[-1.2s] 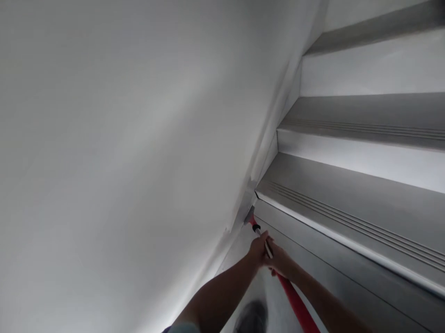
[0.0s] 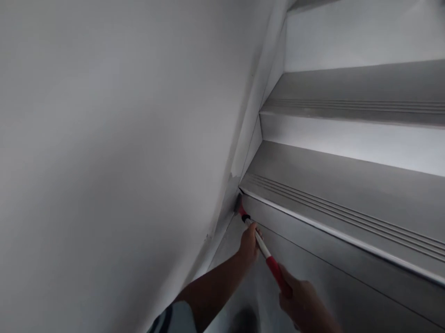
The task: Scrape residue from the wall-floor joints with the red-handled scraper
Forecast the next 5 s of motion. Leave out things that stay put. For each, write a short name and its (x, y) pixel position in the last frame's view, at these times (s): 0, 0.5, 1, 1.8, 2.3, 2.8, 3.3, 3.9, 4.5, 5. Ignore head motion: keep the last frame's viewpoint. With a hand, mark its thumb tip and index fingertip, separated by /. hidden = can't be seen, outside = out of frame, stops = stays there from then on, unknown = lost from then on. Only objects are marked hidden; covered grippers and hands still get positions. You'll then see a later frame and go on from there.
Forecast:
red-handled scraper: (267, 255) (263, 263) (264, 260) (265, 256) (261, 260) (263, 257) (265, 245) (253, 272) (257, 261) (258, 260)
left hand: (255, 226)/(255, 235) (255, 226)/(253, 235) (255, 224)/(254, 231) (256, 223)/(254, 231) (253, 222)/(252, 230) (255, 220)/(254, 228) (256, 216)/(255, 223) (252, 231)/(250, 240) (253, 224)/(251, 234) (254, 222)/(252, 230)
right hand: (287, 307)/(275, 270) (282, 315)/(269, 273) (284, 311)/(272, 271) (288, 313)/(277, 273) (278, 311)/(269, 270) (286, 303)/(272, 266) (285, 286)/(272, 266) (265, 320)/(257, 281) (267, 309)/(261, 273) (269, 305)/(263, 270)

